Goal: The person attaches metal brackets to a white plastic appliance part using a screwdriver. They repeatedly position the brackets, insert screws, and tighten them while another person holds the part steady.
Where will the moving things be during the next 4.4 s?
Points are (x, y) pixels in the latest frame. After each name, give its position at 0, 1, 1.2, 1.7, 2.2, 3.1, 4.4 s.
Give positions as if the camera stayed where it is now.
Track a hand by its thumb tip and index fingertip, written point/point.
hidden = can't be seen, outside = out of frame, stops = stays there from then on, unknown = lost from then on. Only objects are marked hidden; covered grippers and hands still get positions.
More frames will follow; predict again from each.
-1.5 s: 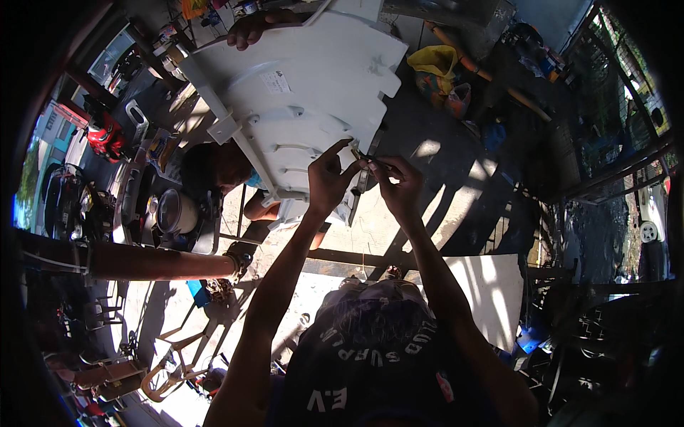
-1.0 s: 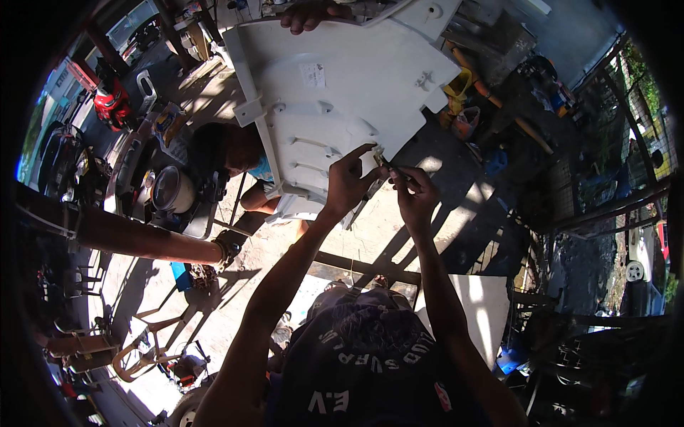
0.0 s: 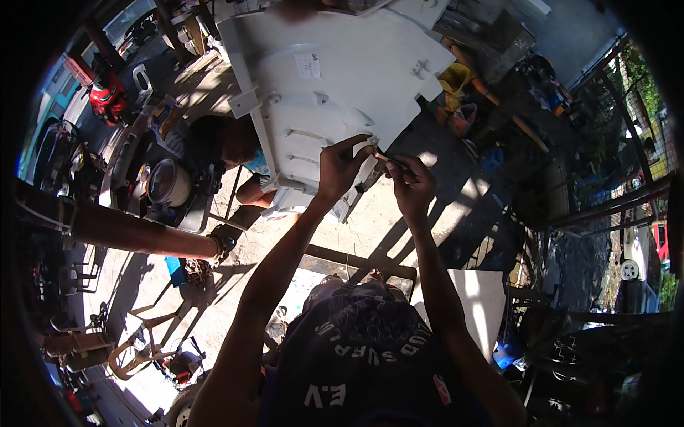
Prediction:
black rubber trim strip with metal brackets: (378, 169) (401, 156) (416, 171) (404, 231) (431, 137) (418, 122) (441, 161)
left hand: (371, 149)/(366, 135) (376, 153)/(366, 136) (372, 157)/(361, 139) (401, 223)/(412, 202) (423, 160)/(407, 152) (363, 136)/(358, 131) (398, 194)/(395, 201)
right hand: (389, 166)/(394, 157) (411, 175)/(413, 168) (427, 185)/(430, 176) (426, 186)/(422, 183) (401, 193)/(401, 185) (400, 181)/(399, 177) (398, 194)/(380, 180)

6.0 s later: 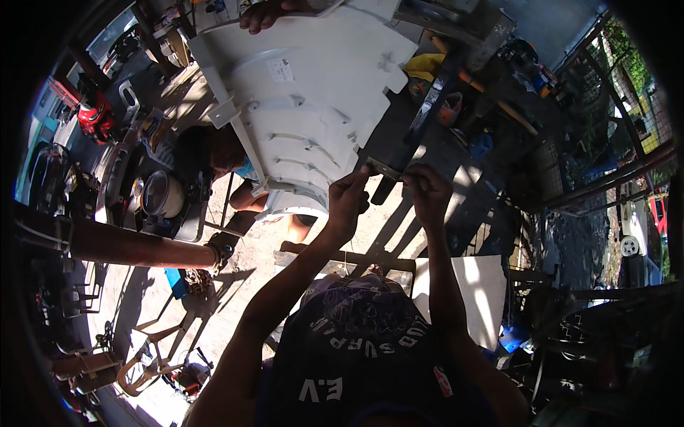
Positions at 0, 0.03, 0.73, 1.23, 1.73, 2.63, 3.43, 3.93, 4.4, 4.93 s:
black rubber trim strip with metal brackets: (419, 128) (421, 126) (397, 100) (384, 109) (384, 109) (382, 123) (388, 122) (388, 112) stops
left hand: (364, 169)/(377, 175) (364, 168)/(377, 177) (350, 150)/(359, 158) (344, 138)/(342, 133) (342, 138)/(343, 134) (354, 156)/(350, 149) (350, 155)/(348, 145) (348, 148)/(346, 141) stops
right hand: (406, 177)/(406, 172) (407, 177)/(407, 172) (395, 162)/(397, 157) (375, 149)/(379, 147) (373, 151)/(378, 148) (375, 157)/(380, 153) (373, 166)/(378, 163) (371, 158)/(375, 153) stops

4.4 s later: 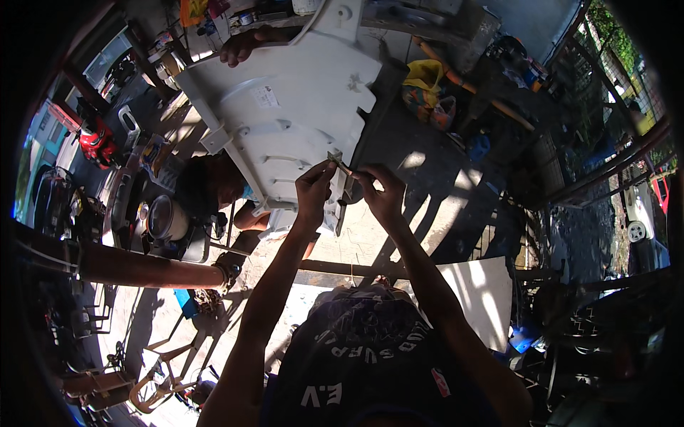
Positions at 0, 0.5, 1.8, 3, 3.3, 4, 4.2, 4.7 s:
black rubber trim strip with metal brackets: (371, 126) (372, 127) (410, 149) (375, 127) (370, 124) (374, 124) (380, 127) (382, 187)
left hand: (332, 167)/(335, 162) (333, 167)/(336, 163) (349, 195)/(354, 191) (360, 196)/(358, 186) (358, 194)/(354, 181) (352, 189)/(349, 179) (348, 184)/(348, 175) (333, 205)/(334, 197)
right hand: (357, 174)/(360, 169) (356, 176)/(361, 170) (387, 202)/(384, 201) (382, 193)/(383, 183) (377, 193)/(379, 184) (385, 189)/(387, 181) (387, 191)/(388, 183) (369, 218)/(370, 208)

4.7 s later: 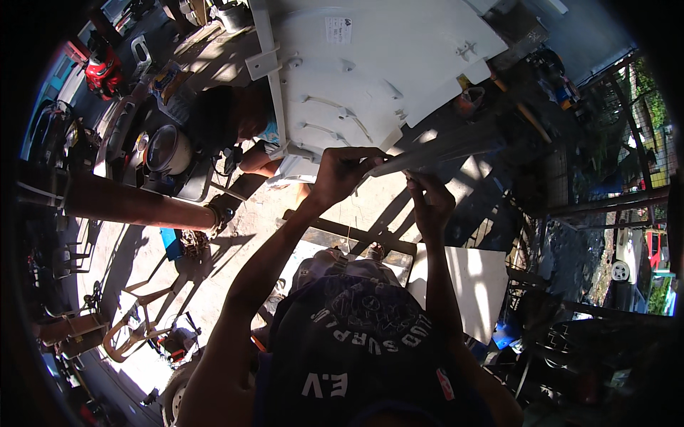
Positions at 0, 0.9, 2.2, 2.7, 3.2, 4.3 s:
black rubber trim strip with metal brackets: (433, 155) (260, 245) (229, 258) (228, 244) (231, 228) (282, 80)
left hand: (381, 160)/(382, 152) (259, 273)/(262, 270) (246, 289)/(246, 285) (239, 274)/(245, 274) (237, 258)/(246, 262) (240, 123)/(246, 120)
right hand: (409, 183)/(413, 173) (363, 235)/(364, 209) (395, 182)/(382, 157) (380, 162)/(387, 158) (326, 69)/(331, 64) (546, 110)/(558, 124)

